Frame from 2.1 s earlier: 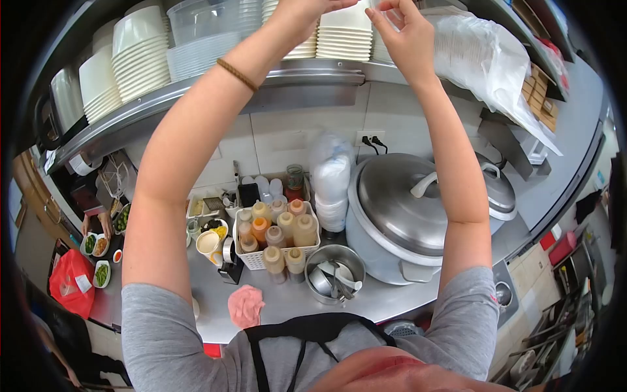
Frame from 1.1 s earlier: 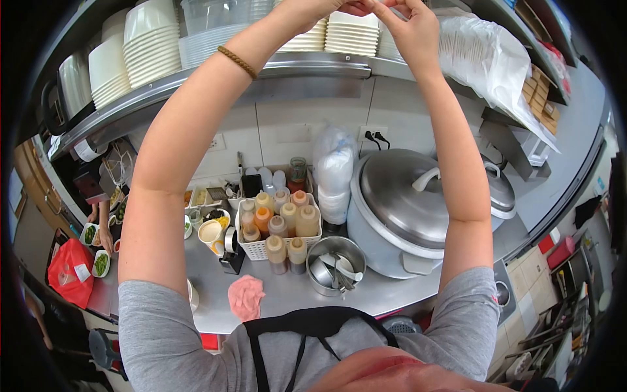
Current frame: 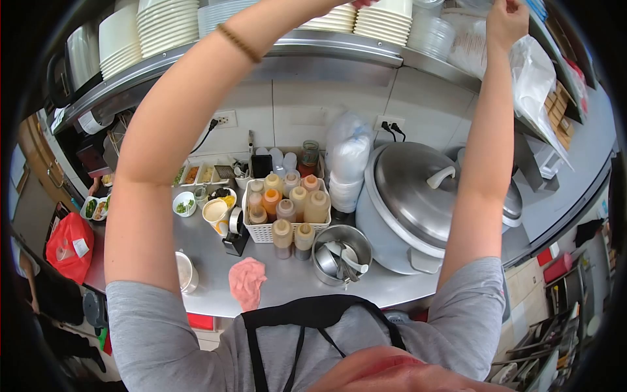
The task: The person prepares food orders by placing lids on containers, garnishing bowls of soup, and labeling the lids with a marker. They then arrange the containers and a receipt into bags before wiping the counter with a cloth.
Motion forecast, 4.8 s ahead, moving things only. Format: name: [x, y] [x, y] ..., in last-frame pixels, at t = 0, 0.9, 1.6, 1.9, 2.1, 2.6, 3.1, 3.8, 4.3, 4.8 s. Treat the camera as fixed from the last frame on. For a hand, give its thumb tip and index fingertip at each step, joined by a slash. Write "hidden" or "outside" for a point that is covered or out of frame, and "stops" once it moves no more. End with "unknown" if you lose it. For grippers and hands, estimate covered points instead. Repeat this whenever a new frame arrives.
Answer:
clear plastic lid: hidden [225, 53] [133, 221] [133, 218] [137, 218] [139, 218] [131, 226] stops

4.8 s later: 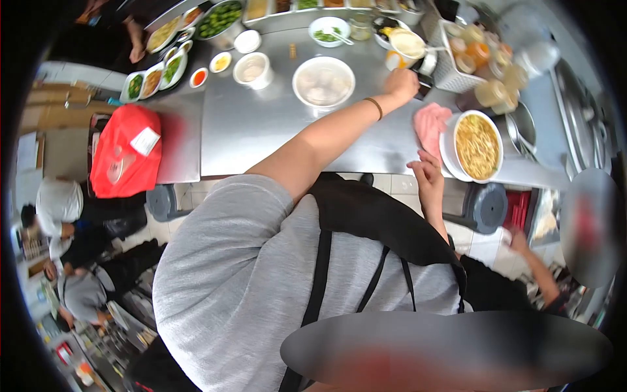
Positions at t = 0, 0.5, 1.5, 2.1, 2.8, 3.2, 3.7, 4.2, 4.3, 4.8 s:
large lidded takeout tub: [323, 83] [323, 83] [323, 83] [323, 83] [310, 61] [303, 55] stops
pink cloth: [430, 127] [430, 127] [430, 127] [430, 127] [389, 128] [411, 162] [462, 191] [440, 171] [448, 202] [465, 184]
noodle soup bowl on plate: [476, 146] [476, 146] [476, 146] [476, 146] [476, 146] [476, 146] [479, 148] [476, 146] [475, 146] [427, 131]
left hand: [415, 86]/[415, 83] [238, 37]/[237, 33] [242, 69]/[245, 74] [239, 87]/[242, 88] [316, 82]/[314, 63] [402, 124]/[403, 116] [444, 121]/[443, 118] [447, 123]/[446, 119] [444, 122]/[444, 120] [387, 114]/[389, 111]
right hand: [413, 166]/[409, 164] [272, 107]/[274, 110] [265, 120]/[273, 113] [361, 125]/[366, 122] [377, 122]/[392, 108] [408, 174]/[408, 163] [467, 191]/[468, 187] [440, 175]/[444, 166] [462, 190]/[462, 183] [489, 172]/[480, 174]

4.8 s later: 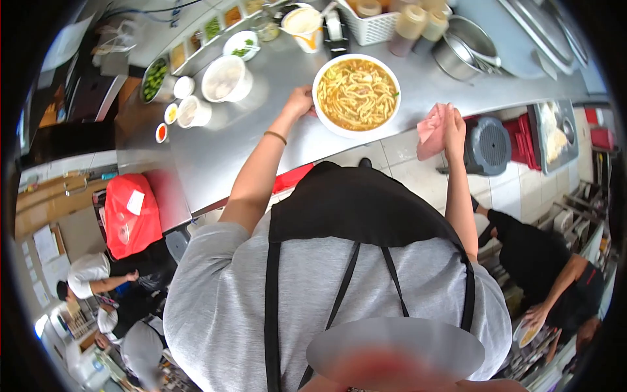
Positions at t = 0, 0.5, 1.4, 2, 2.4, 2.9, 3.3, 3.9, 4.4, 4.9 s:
pink cloth: [432, 130] [319, 97] [301, 160] [300, 67] [297, 123] [294, 98] stops
noodle soup bowl on plate: [357, 94] [262, 130] [240, 140] [212, 156] [210, 155] [217, 145] stops
white plastic spoon: [249, 46] [249, 46] [249, 46] [249, 46] [249, 46] [249, 46] [239, 45] [240, 41] [244, 44] [212, 80]
left hand: [317, 96]/[321, 91] [238, 138]/[242, 130] [219, 149]/[223, 144] [197, 166]/[201, 164] [196, 169]/[199, 165] [204, 164]/[206, 160] [199, 163]/[202, 160] [187, 166]/[190, 165] stops
right hand: [449, 107]/[440, 114] [289, 79]/[289, 76] [281, 148]/[277, 146] [273, 78]/[274, 60] [274, 121]/[262, 116] [212, 37]/[218, 30] [243, 37]/[247, 33] [248, 36]/[250, 35] [250, 41]/[249, 42] [225, 76]/[219, 75]

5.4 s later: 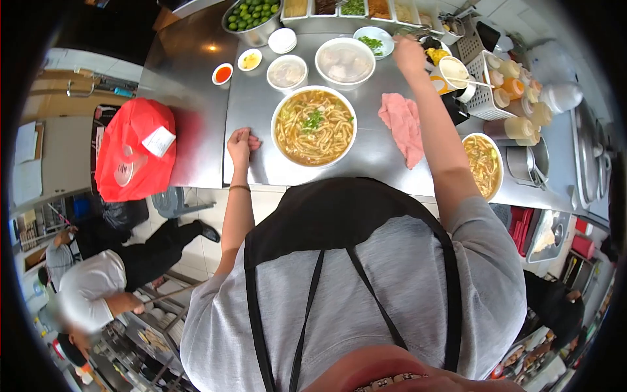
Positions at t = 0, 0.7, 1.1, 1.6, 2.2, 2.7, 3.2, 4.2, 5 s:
white plastic spoon: [389, 39] [377, 48] [385, 44] [475, 115] [457, 83] hidden hidden [387, 54] [387, 54]
small metal spoon: [336, 2] [336, 2] [336, 2] [336, 2] [336, 2] [336, 2] outside [326, 110] [325, 4]
right hand: [398, 45]/[390, 37] [387, 52]/[381, 48] [396, 51]/[392, 46] [480, 134]/[479, 125] [462, 91]/[460, 83] [357, 8]/[360, 3] outside [348, 100]/[339, 92] [333, 3]/outside

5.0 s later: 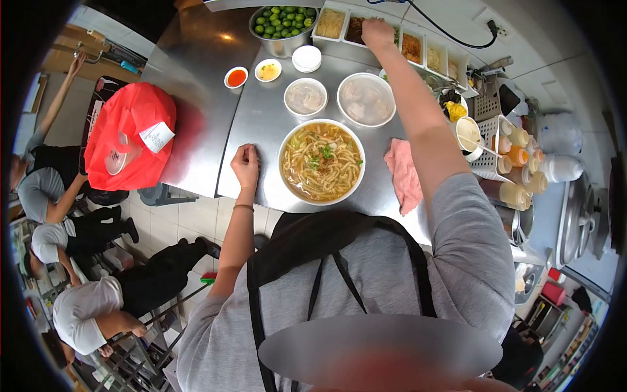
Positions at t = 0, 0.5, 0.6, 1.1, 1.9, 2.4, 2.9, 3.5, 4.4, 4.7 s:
noodle soup bowl on plate: [321, 162] [321, 162] [321, 162] [321, 162] [321, 162] [321, 162] [322, 162] [232, 116] [202, 51] [181, 52]
small metal spoon: [361, 31] [385, 36] [428, 68] [481, 248] [399, 59] hidden hidden hidden hidden hidden
left hand: [253, 147]/[255, 148] [253, 147]/[255, 148] [254, 148]/[255, 147] [256, 149]/[258, 150] [254, 148]/[256, 148] [260, 148]/[263, 146] [279, 150]/[285, 147] [188, 104]/[201, 107] [178, 37]/[189, 44] [168, 23]/[164, 28]
right hand: [369, 32]/[370, 28] [404, 46]/[403, 40] [441, 77]/[442, 71] [486, 252]/[492, 249] [406, 72]/[409, 65] [381, 87]/[383, 86] [368, 159]/[356, 151] [278, 104]/[272, 107] [227, 41]/[228, 47] [203, 43]/[206, 47]

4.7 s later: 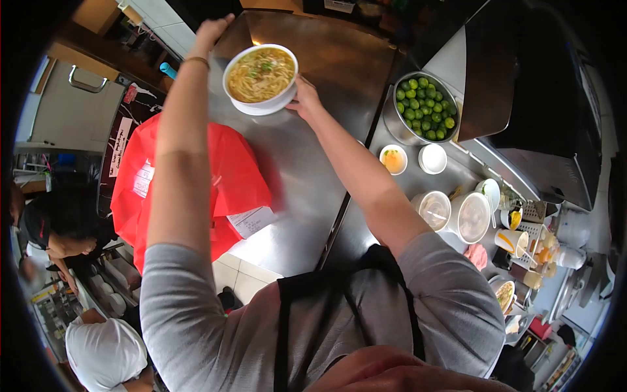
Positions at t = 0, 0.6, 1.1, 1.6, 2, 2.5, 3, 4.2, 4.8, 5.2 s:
pink cloth: [476, 257] [476, 257] [476, 257] [431, 278] [459, 327] [478, 326] [487, 270] [437, 314] [443, 313] [460, 298]
noodle soup bowl on plate: [261, 75] [244, 71] stops
noodle soup bowl on plate: [504, 296] [504, 296] [504, 296] [504, 296] [494, 295] [487, 291] [460, 277] [455, 255] [454, 248] [454, 248]
left hand: [232, 19]/[223, 24] [181, 12]/[184, 3] [229, 199]/[256, 129] [475, 287]/[477, 275] [481, 275]/[479, 270] [472, 271]/[471, 268] [439, 258]/[437, 253] [425, 266]/[427, 258] [424, 262]/[424, 253] [441, 268]/[443, 252]
right hand: [297, 73]/[294, 74] [315, 166]/[319, 171] [415, 223]/[420, 213] [423, 284]/[423, 276] [462, 327]/[466, 322] [487, 325]/[487, 320] [488, 260]/[486, 255] [435, 313]/[434, 309] [444, 309]/[441, 304] [457, 293]/[468, 287]

